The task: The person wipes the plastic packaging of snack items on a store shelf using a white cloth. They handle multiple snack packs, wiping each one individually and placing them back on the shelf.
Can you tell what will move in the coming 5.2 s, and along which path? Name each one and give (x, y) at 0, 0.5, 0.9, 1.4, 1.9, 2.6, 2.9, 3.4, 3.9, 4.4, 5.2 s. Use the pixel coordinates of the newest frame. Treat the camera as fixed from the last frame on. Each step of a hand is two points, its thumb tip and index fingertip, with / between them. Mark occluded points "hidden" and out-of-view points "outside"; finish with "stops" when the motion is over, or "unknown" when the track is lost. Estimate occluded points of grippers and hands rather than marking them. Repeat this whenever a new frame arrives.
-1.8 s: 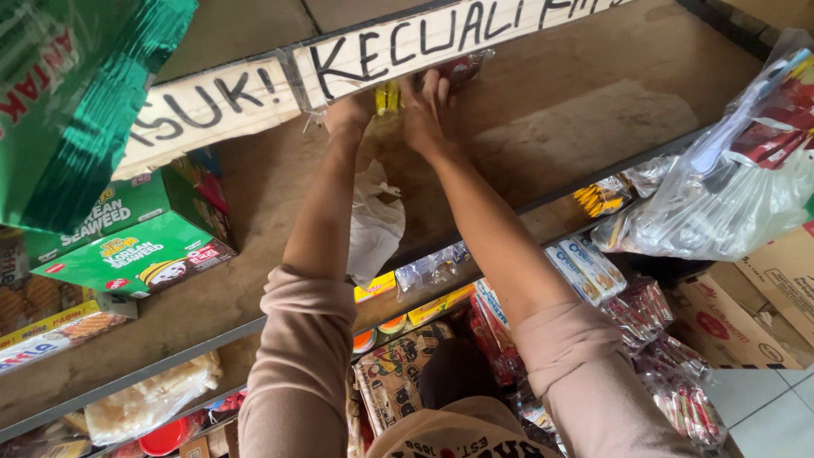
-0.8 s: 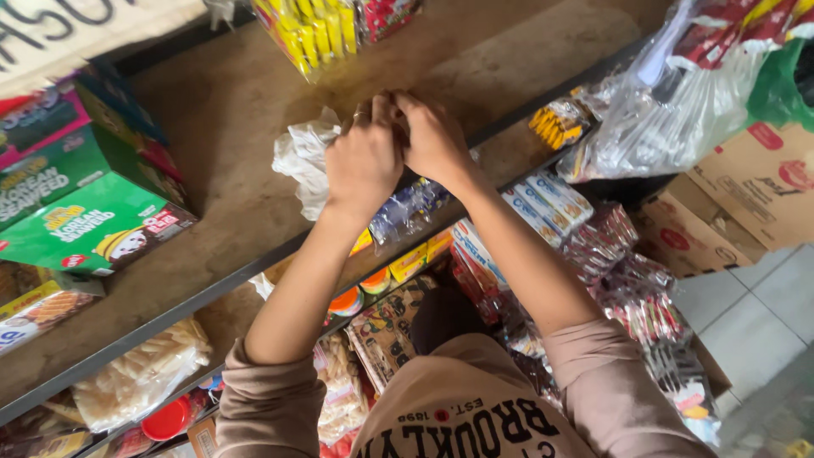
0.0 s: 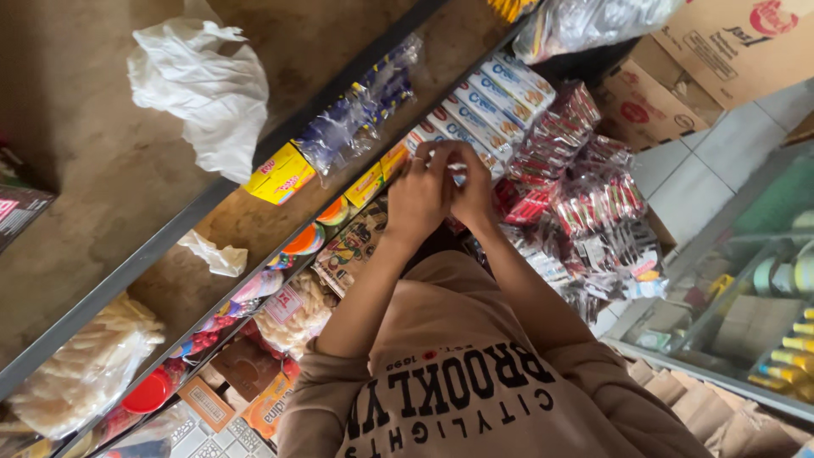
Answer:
white cloth: (203, 92) (203, 92) (203, 92) (203, 92) (203, 92) (203, 92) (203, 92) (203, 92) (169, 75) (224, 65) (333, 222)
clear plastic pack of red snacks: (548, 145) (548, 145) (548, 145) (561, 147) (549, 159) (490, 141) (431, 142) (273, 215) (236, 229) (233, 241) (296, 266)
left hand: (448, 174)/(447, 145) (489, 217)/(493, 194) (487, 219)/(490, 200) (477, 214)/(480, 200) (477, 216)/(481, 201) (444, 166)/(424, 143) (422, 181)/(388, 131) (295, 226)/(264, 208) (272, 234)/(234, 229) (300, 242)/(228, 241) (341, 262)/(279, 246)
right hand: (440, 168)/(444, 148) (490, 199)/(507, 187) (539, 173)/(531, 179) (546, 158)/(534, 168) (561, 163)/(540, 180) (513, 180)/(503, 173) (477, 189)/(465, 165) (366, 188)/(355, 90) (194, 134)/(142, 34) (220, 51)/(207, 30) (311, 197)/(271, 192)

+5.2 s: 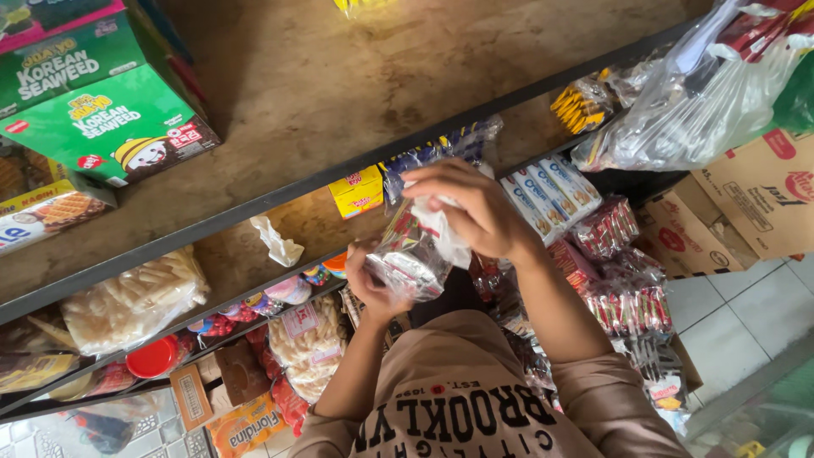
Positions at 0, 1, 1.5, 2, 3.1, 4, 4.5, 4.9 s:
white cloth: (445, 229) (435, 203) (429, 189) (459, 230) (433, 191) (455, 298) (505, 200) (495, 180)
clear plastic pack of red snacks: (413, 252) (403, 238) (397, 221) (402, 198) (421, 241) (447, 210) (447, 221) (462, 228)
left hand: (415, 276)/(369, 247) (401, 268)/(390, 244) (372, 234)/(352, 208) (374, 229)/(363, 202) (407, 225)/(382, 196) (402, 207)/(431, 192) (415, 212)/(440, 204) (429, 217)/(461, 217)
right hand: (439, 203)/(412, 191) (471, 215)/(442, 182) (432, 184)/(440, 144) (415, 263)/(398, 227) (424, 185)/(421, 132) (460, 296)/(470, 262) (505, 185)/(471, 163) (494, 165)/(476, 143)

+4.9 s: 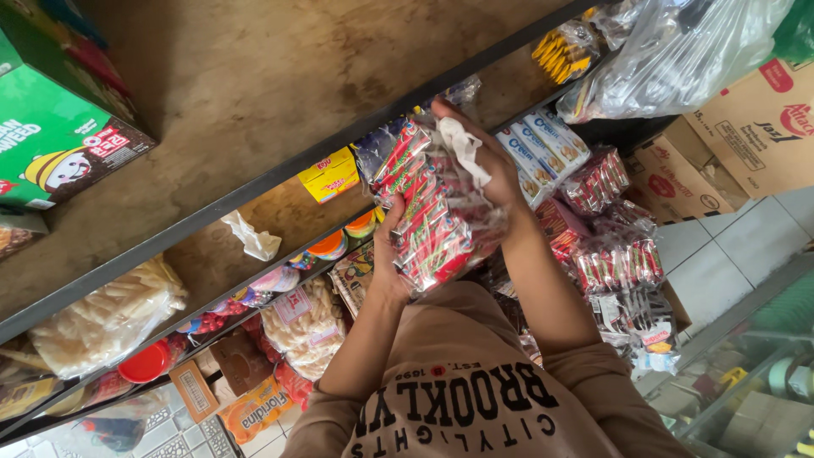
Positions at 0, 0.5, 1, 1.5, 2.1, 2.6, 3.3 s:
white cloth: (464, 150) (482, 186) (497, 215) (487, 198) (452, 203) (456, 165) (494, 167)
clear plastic pack of red snacks: (432, 206) (420, 197) (448, 193) (442, 194) (432, 200) (458, 224) (461, 224)
left hand: (395, 197)/(431, 194) (375, 194)/(421, 186) (417, 191)/(406, 170) (441, 209)/(408, 171) (437, 219)/(412, 174) (458, 242)/(437, 187) (449, 233)/(427, 190)
right hand: (461, 134)/(441, 109) (459, 185)/(428, 174) (488, 184)/(467, 169) (501, 203)/(492, 162) (437, 206)/(426, 165) (462, 156)/(455, 146) (504, 159)/(493, 150)

